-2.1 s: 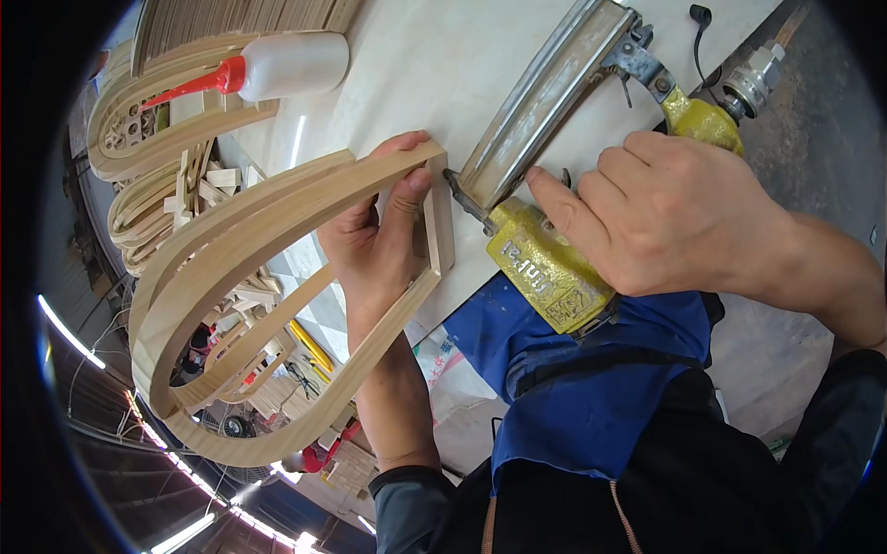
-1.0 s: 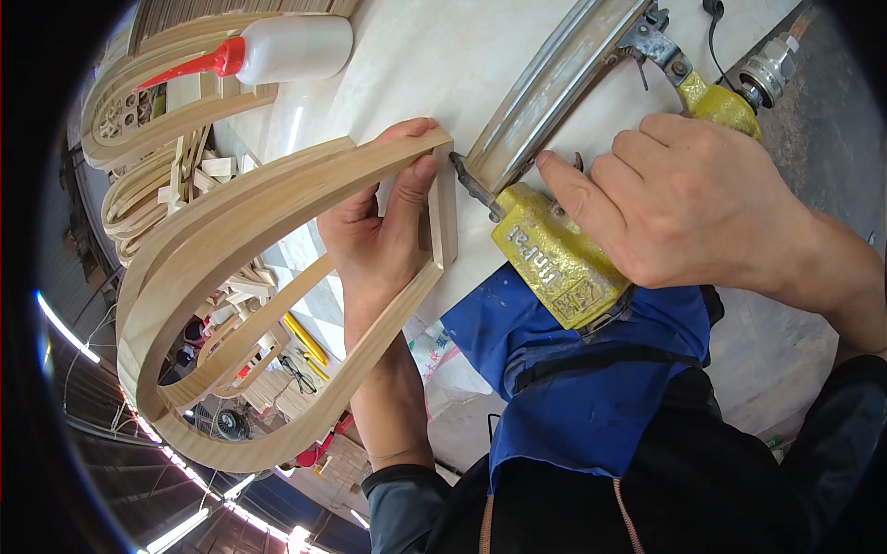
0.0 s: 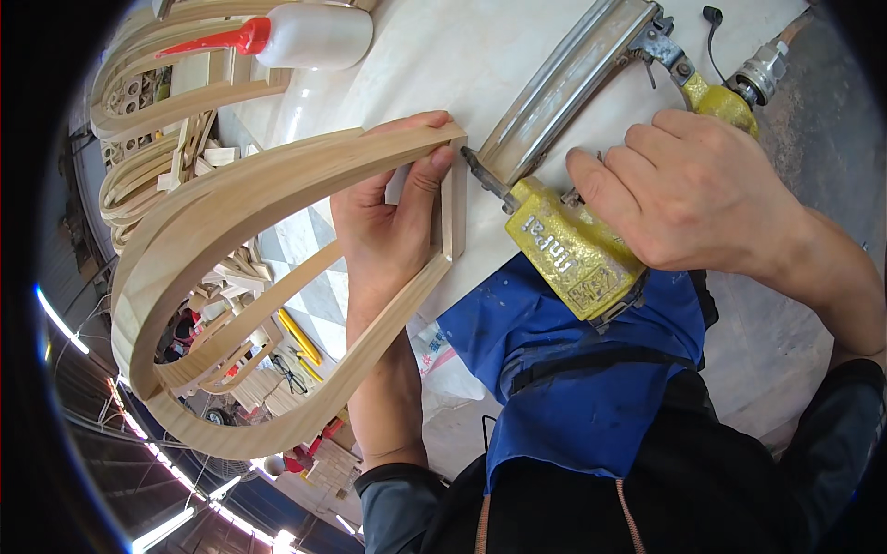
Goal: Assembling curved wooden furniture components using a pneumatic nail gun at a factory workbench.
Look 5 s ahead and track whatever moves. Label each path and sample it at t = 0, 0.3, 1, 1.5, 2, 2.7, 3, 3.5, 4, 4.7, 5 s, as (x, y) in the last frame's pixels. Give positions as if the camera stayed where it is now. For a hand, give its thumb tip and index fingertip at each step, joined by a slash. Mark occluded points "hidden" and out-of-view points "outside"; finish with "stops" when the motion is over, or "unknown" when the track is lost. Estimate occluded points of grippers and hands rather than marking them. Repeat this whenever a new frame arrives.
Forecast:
yellow pneumatic nail gun: (610, 173) (610, 174) (591, 11) (611, 0) stops
arched wooden frame: (269, 278) (269, 279) (271, 244) (282, 219) (267, 223) (225, 210) (225, 210) (225, 210) (242, 188) (246, 314) (253, 329)
short wooden slat: hidden hidden (263, 180) (263, 180) (263, 180) (273, 160) (280, 239) (499, 319) (552, 340) (494, 213) (481, 205)
right hand: (612, 170)/(592, 147) (610, 173)/(590, 151) (629, 52)/outside (426, 143)/(380, 91) (470, 203)/(472, 176) (487, 208)/(469, 195) (489, 221)/(468, 209) (514, 313)/(492, 297) (579, 313)/(561, 308) (528, 204)/(504, 195) (501, 207)/(485, 201)

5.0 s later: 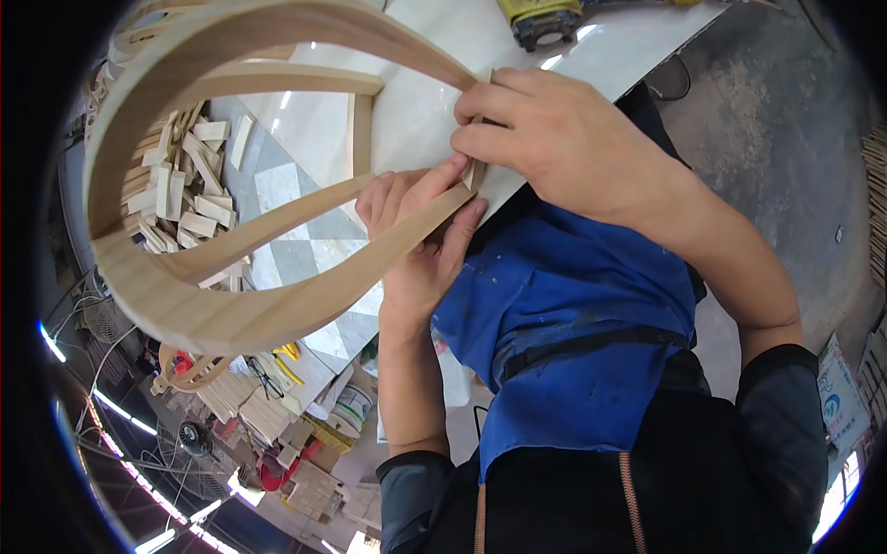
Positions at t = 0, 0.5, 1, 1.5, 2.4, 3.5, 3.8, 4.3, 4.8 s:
yellow pneumatic nail gun: (552, 17) (552, 17) (552, 17) (552, 17) (677, 131) (620, 170) (608, 179) stops
arched wooden frame: (256, 166) (261, 183) (264, 167) (252, 172) (252, 190) (273, 171) (267, 178) (265, 179) (254, 190)
right hand: (496, 150)/(481, 144) (490, 154)/(472, 152) (490, 158)/(467, 158) (586, 90)/(526, 55) (665, 170)/(641, 142) unknown

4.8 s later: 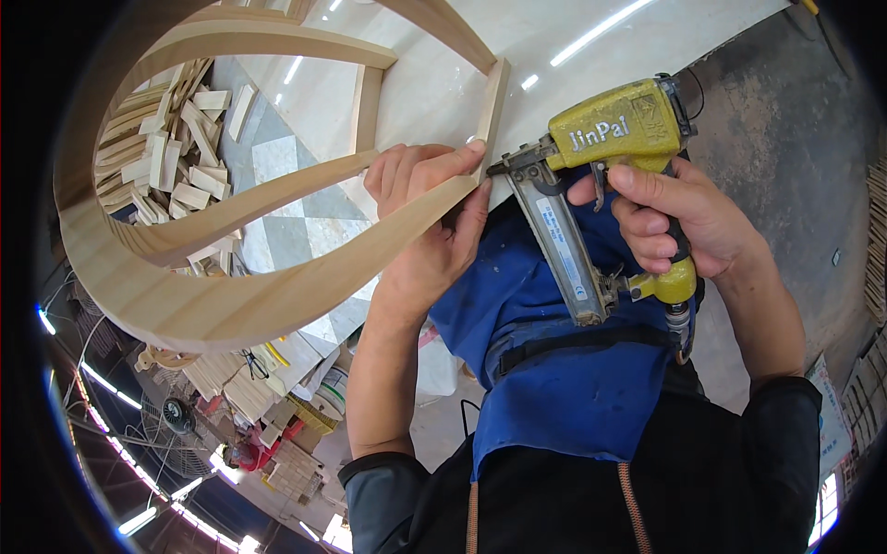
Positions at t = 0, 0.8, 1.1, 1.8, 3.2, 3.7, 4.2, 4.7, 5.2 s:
yellow pneumatic nail gun: (624, 173) (621, 176) (620, 177) (655, 160) (629, 150) (633, 148) stops
arched wooden frame: (243, 155) (250, 148) (250, 154) (275, 133) (277, 186) stops
short wooden slat: (492, 115) (490, 113) (492, 114) (492, 127) (484, 153) stops
left hand: (479, 183)/(481, 152) (481, 184)/(481, 153) (482, 184)/(481, 153) (475, 196)/(477, 161) (497, 123)/(493, 82) (498, 124)/(495, 83) (496, 124)/(494, 84) (497, 124)/(493, 86) (489, 112)/(488, 83)
right hand: (607, 167)/(577, 197) (608, 172)/(578, 203) (611, 174)/(580, 204) (647, 203)/(617, 186) (636, 155)/(607, 117) (643, 148)/(618, 111) (645, 152)/(617, 121) (637, 150)/(610, 121) (636, 148)/(612, 119)

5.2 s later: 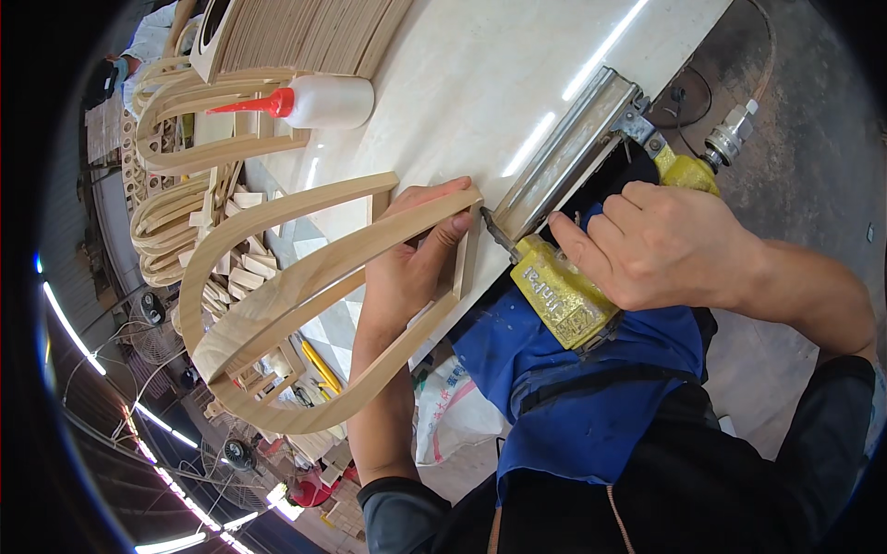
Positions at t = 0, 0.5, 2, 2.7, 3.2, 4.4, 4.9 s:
yellow pneumatic nail gun: (596, 229) (593, 231) (590, 228) (596, 234) (594, 166) (524, 66) (524, 66)
arched wooden frame: (316, 296) (320, 292) (317, 291) (315, 292) (318, 292) (366, 173) (324, 203)
short wooden slat: (466, 253) (465, 252) (463, 253) (463, 255) (468, 247) (443, 272) (378, 267)
short wooden slat: (277, 216) (277, 216) (277, 216) (277, 216) (277, 216) (277, 216) (291, 191)
left hand: (468, 217)/(466, 187) (463, 217)/(462, 188) (462, 216)/(461, 190) (463, 216)/(463, 191) (463, 213)/(463, 190) (347, 293)/(332, 278) (298, 201)/(284, 187)
right hand: (594, 228)/(567, 207) (596, 228)/(572, 209) (594, 220)/(597, 215) (597, 218)/(584, 203) (597, 152)/(587, 139) (477, 244)/(481, 230) (456, 306)/(433, 272)

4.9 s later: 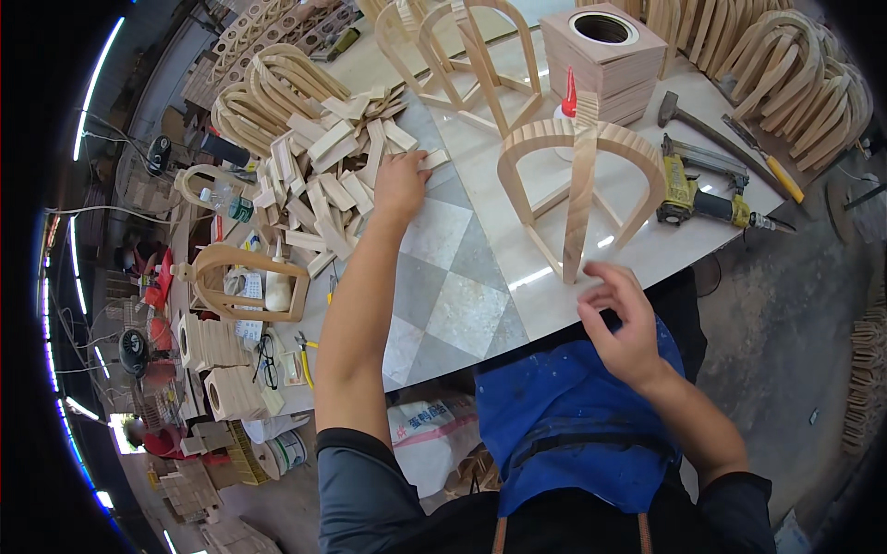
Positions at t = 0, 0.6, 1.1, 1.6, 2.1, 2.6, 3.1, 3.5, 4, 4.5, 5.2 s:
arched wooden frame: (582, 180) (582, 180) (582, 180) (570, 182) (536, 214) (531, 215) (537, 209) (545, 211) stops
short wooden slat: (545, 251) (545, 251) (545, 251) hidden hidden hidden (553, 280) stops
short wooden slat: (431, 161) (481, 273) (592, 371) (641, 342) (661, 296) (637, 271) (642, 258) stops
left hand: (425, 173)/(421, 154) (478, 302)/(466, 284) (576, 394)/(564, 362) (561, 292)/(556, 251) (581, 313)/(583, 279) (579, 314)/(585, 283) (573, 311)/(569, 282) (509, 326)/(504, 321) (530, 353)/(538, 372) (560, 342)/(555, 351) (576, 349)/(575, 357)
right hand: (582, 309)/(584, 275) (592, 381)/(583, 362) (593, 380)/(580, 368) (640, 356)/(633, 338) (660, 312)/(653, 291) (633, 288)/(621, 272) (633, 281)/(624, 264) stops

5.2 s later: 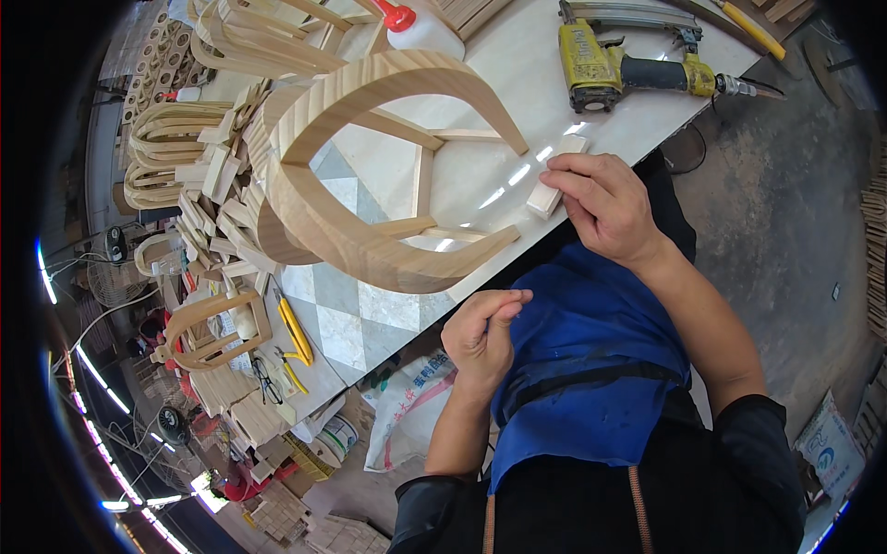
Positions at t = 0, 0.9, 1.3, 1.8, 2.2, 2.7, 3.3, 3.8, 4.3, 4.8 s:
yellow pneumatic nail gun: (633, 62) (633, 62) (633, 62) (633, 62) (633, 62) (633, 62) (633, 62) (626, 61) (656, 177) (623, 223)
arched wooden frame: (384, 172) (384, 172) (384, 172) (377, 177) (361, 179) (358, 180) (365, 189) (378, 180) (364, 180) (369, 190)
short wooden slat: (556, 177) (557, 176) (557, 176) (541, 190) (526, 194) (520, 192) (520, 191) (521, 187) (518, 186) (514, 189)
left hand: (515, 299)/(516, 309) (520, 296)/(525, 308) (521, 299)/(507, 282) (508, 252)/(492, 212) (509, 252)/(501, 208) (513, 248)/(508, 213) stops

